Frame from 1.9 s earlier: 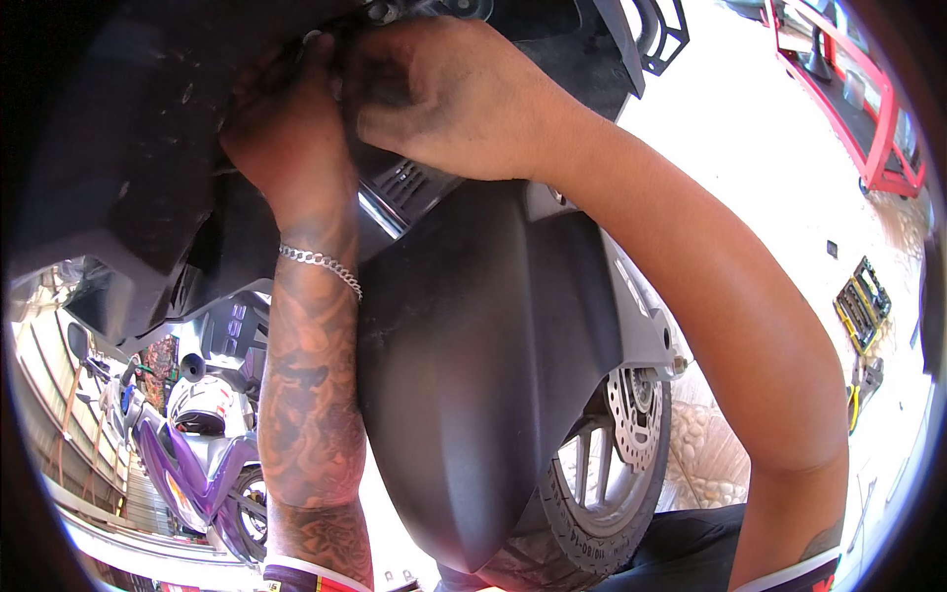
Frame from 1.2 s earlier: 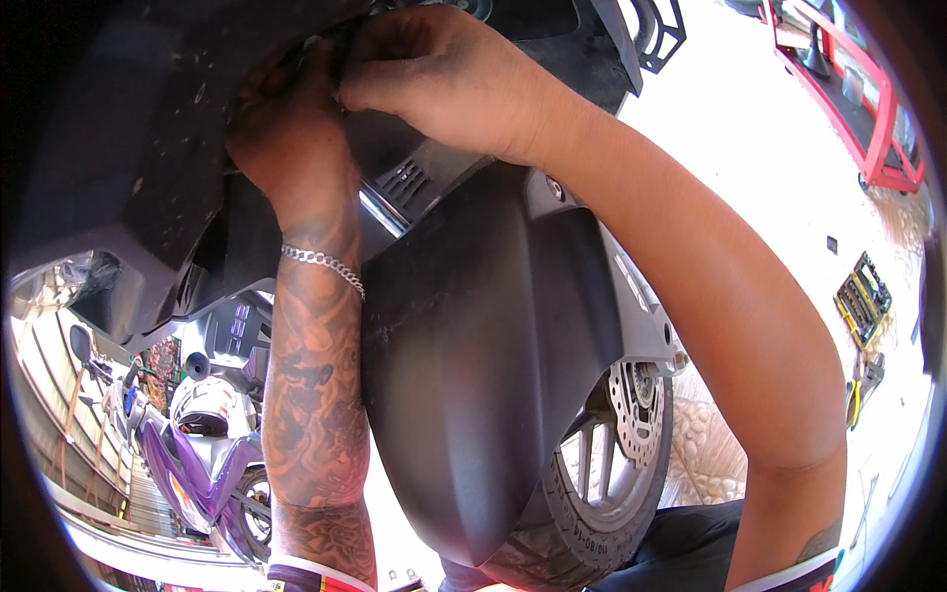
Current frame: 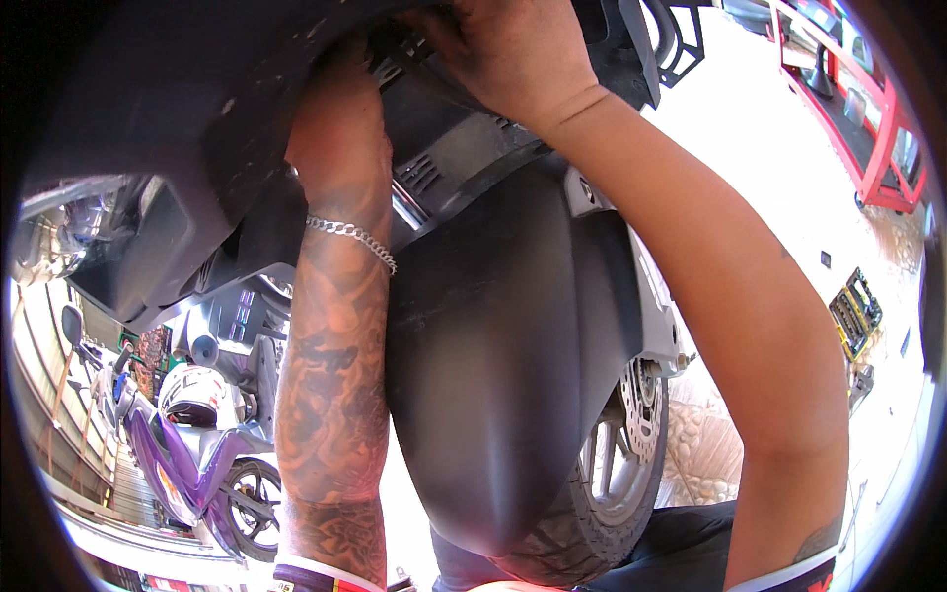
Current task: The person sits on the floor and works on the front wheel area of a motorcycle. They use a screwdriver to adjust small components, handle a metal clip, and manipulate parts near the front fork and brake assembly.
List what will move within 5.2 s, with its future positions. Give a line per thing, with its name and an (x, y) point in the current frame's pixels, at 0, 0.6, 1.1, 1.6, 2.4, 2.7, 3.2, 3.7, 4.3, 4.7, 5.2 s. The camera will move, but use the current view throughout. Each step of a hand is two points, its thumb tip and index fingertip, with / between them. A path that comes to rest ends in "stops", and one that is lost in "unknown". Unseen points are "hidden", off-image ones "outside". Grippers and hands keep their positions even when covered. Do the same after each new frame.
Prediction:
small metal washer: hidden hidden hidden hidden hidden hidden hidden (835, 484) (817, 516) (816, 526) (816, 526)
left hand: (365, 41)/(330, 31) (369, 34)/(361, 26) (364, 37)/(362, 38) (357, 38)/(351, 37) (314, 102)/(313, 94) (319, 100)/(318, 93) (342, 80)/(349, 72) (352, 71)/(355, 59) (357, 88)/(353, 68) (639, 404)/(624, 339) (694, 552)/(707, 538)
right hand: (433, 41)/(446, 36) (435, 34)/(421, 16) (380, 62)/(357, 56) (477, 73)/(471, 57) (328, 57)/(334, 36) (319, 50)/(329, 21) (413, 89)/(407, 69) (833, 480)/(834, 481) (816, 513)/(818, 522) outside/(742, 567) (704, 576)/(711, 552)

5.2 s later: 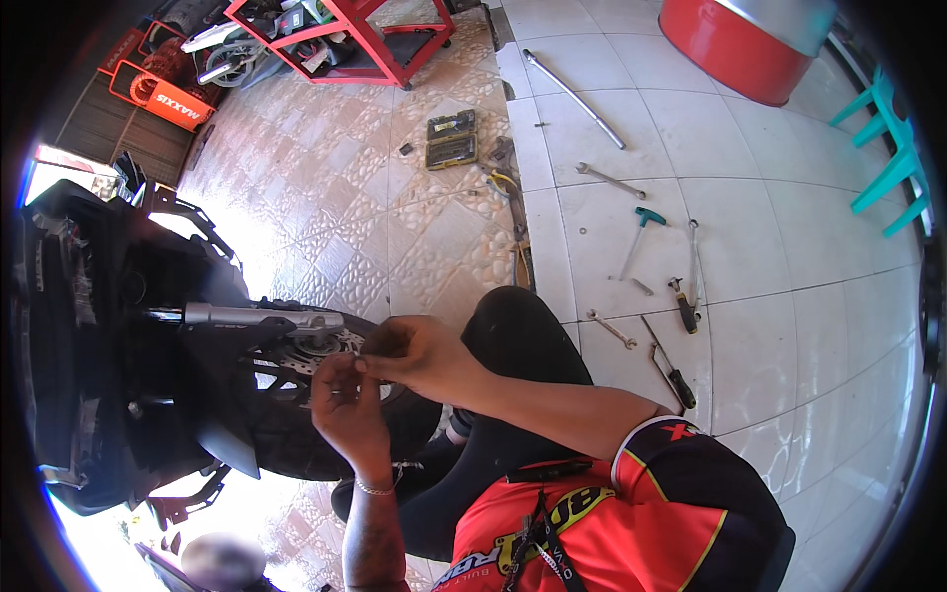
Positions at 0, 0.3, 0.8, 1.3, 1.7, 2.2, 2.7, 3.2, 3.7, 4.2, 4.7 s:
small dark bolt: (542, 124) (542, 124) (542, 124) (542, 124) (542, 124) (542, 124) (542, 124) (542, 124) (532, 145) (491, 355) (473, 394)
short silver screw: (360, 363) (391, 354) (423, 338) (427, 333) (428, 333) (444, 341) (547, 258) (596, 207) stops
left hand: (367, 368)/(348, 357) (402, 363)/(375, 349) (435, 350)/(414, 337) (438, 344)/(419, 330) (434, 348)/(420, 331) (443, 357)/(436, 342) (462, 354)/(456, 343) (467, 350)/(462, 341) (470, 349)/(466, 343) (487, 353)/(490, 347) (473, 398)/(478, 396)
right hand: (361, 368)/(371, 357) (398, 355)/(401, 346) (432, 343)/(439, 341) (440, 333)/(443, 324) (439, 339)/(444, 327) (458, 353)/(459, 337) (547, 268)/(542, 255) (561, 146)/(563, 133) (529, 147)/(531, 145) (497, 357)/(505, 352) (474, 389)/(497, 400)

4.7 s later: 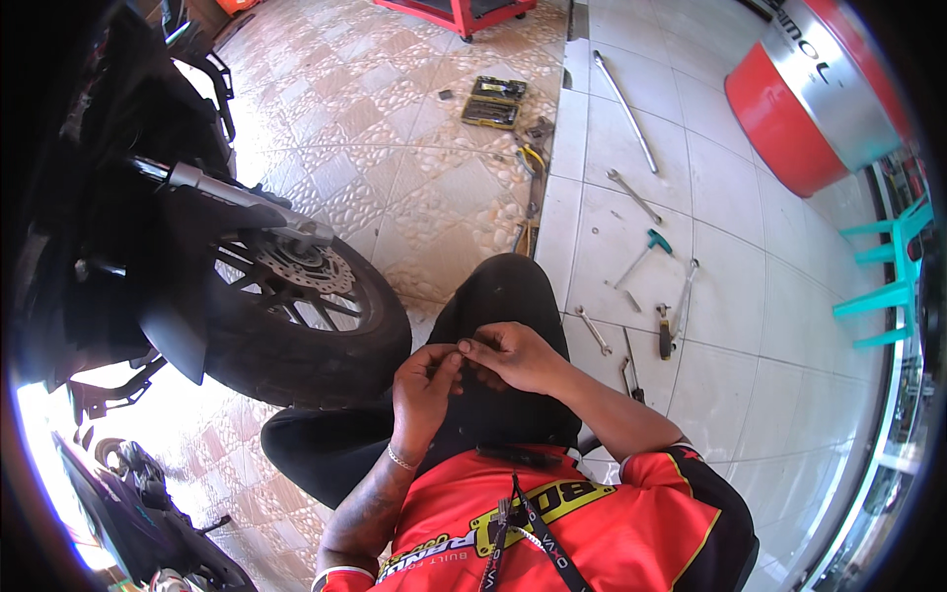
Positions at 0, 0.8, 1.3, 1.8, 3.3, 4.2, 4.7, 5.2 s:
left hand: (456, 354)/(460, 354) (463, 360)/(463, 349) (470, 365)/(471, 354) (465, 358)/(468, 349) (477, 370)/(482, 370) (475, 377)/(477, 370) stops
right hand: (462, 344)/(478, 363) (482, 360)/(477, 349) (481, 360)/(488, 354) (478, 362)/(479, 355) (485, 364)/(490, 359) (481, 358)/(490, 357) (482, 367)/(488, 365) (478, 366)/(487, 361)

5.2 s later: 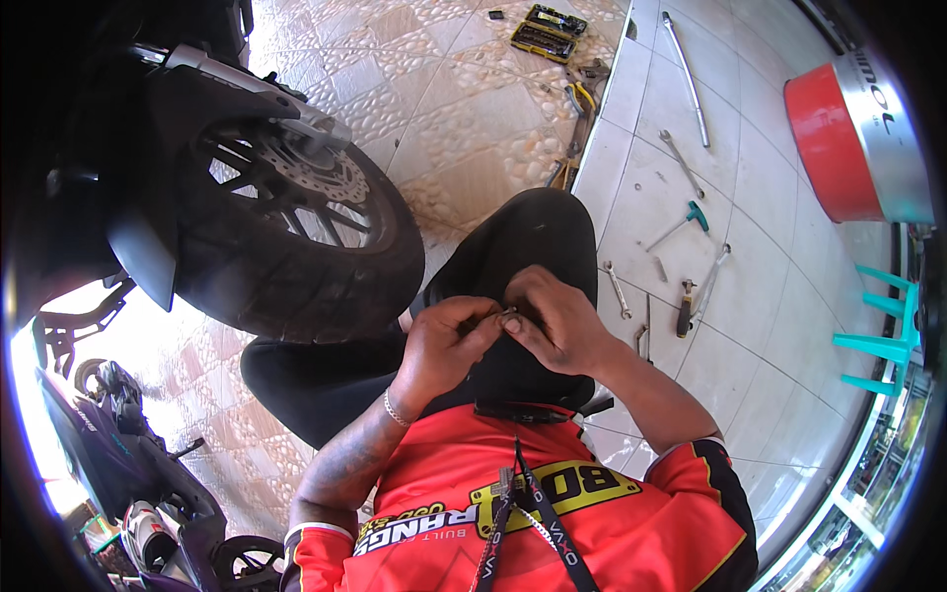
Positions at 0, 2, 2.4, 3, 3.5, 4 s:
left hand: (499, 324)/(499, 315) (491, 316)/(494, 284) (506, 324)/(493, 274) (513, 326)/(489, 269) (476, 309)/(481, 298) (489, 315)/(492, 309)
right hand: (511, 312)/(518, 307) (495, 350)/(507, 327) (583, 278)/(584, 271) (631, 296)/(624, 283) (504, 322)/(499, 305) (531, 331)/(518, 306)

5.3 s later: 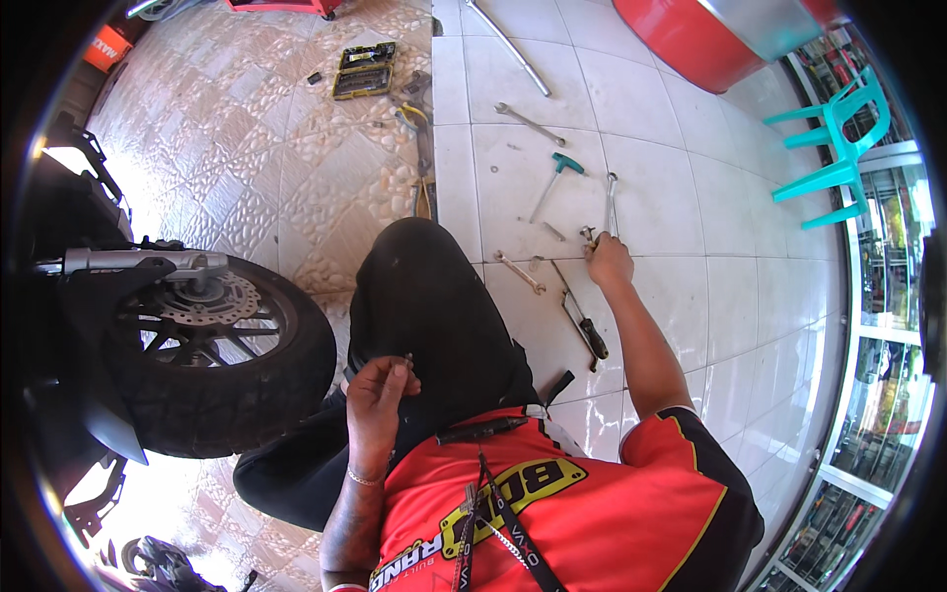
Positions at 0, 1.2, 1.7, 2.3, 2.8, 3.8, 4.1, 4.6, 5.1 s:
stubby ratchet with black and yellow handle: (592, 246) (366, 362) (382, 371) (392, 360) (381, 370) (407, 373) (416, 369) (431, 419) (433, 424)
small dark bolt: (408, 360) (375, 350) (387, 356) (394, 346) hidden hidden hidden hidden hidden
left hand: (398, 366)/(407, 365) (362, 359)/(371, 351) (368, 358)/(380, 352) (379, 351)/(389, 342) (365, 351)/(384, 340) (386, 362)/(392, 344) (390, 363)/(393, 341) (400, 363)/(400, 347) (408, 372)/(406, 358)
right hand: (585, 253)/(600, 246) (393, 361)/(376, 337) (407, 387)/(397, 372) (399, 363)/(397, 341) (394, 363)/(389, 348) (429, 376)/(410, 356) (429, 357)/(410, 343) (429, 367)/(421, 354) (416, 366)/(436, 384)

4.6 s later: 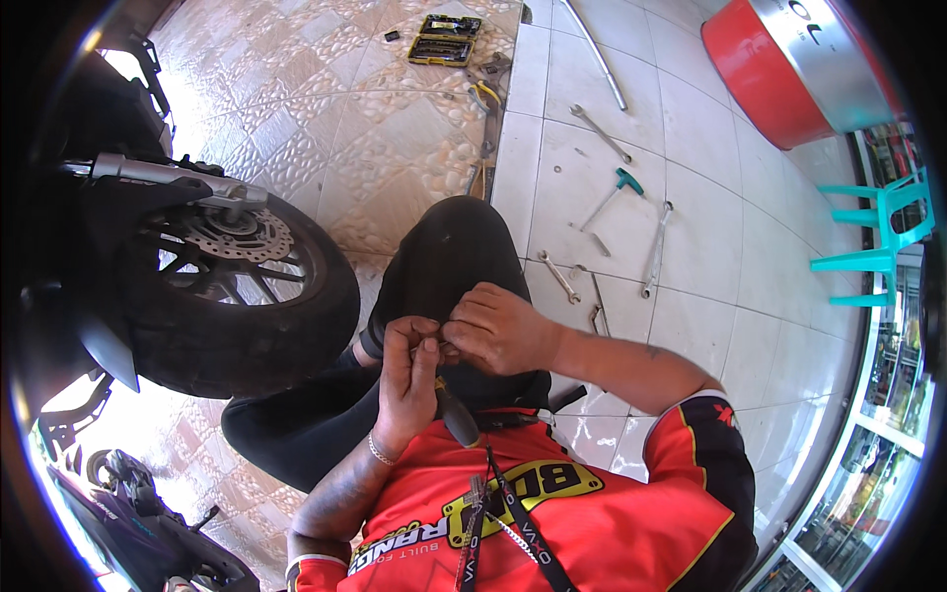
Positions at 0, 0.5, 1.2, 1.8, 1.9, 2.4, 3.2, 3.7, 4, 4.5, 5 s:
stubby ratchet with black and yellow handle: (453, 408) (451, 413) (446, 405) (438, 409) (441, 406) (431, 424) (425, 434) (418, 440) (411, 416) (422, 429) (416, 437)
small silver combination wrench: (559, 277) (559, 277) (551, 265) (555, 268) (571, 264) (445, 349) (435, 355) (431, 352) (430, 360) (431, 343) (431, 328)
small dark bolt: hidden hidden (447, 349) (438, 352) (441, 349) (436, 360) (430, 371) (423, 370) (404, 343) (410, 354) (417, 364)
left hand: (429, 342)/(432, 326) (433, 353)/(434, 338) (432, 347)/(434, 337) (423, 348)/(427, 340) (426, 346)/(429, 337) (416, 355)/(417, 347) (414, 363)/(413, 350) (407, 361)/(405, 350) (386, 336)/(380, 329) (405, 340)/(396, 332) (399, 352)/(389, 342)
right hand: (457, 352)/(452, 337) (444, 349)/(458, 371) (555, 274)/(563, 271) (557, 261)/(562, 242) (574, 257)/(570, 239) (457, 357)/(452, 342) (453, 364)/(439, 357) (442, 369)/(436, 351) (424, 382)/(418, 340) (415, 422)/(383, 388) (422, 291)/(414, 280)

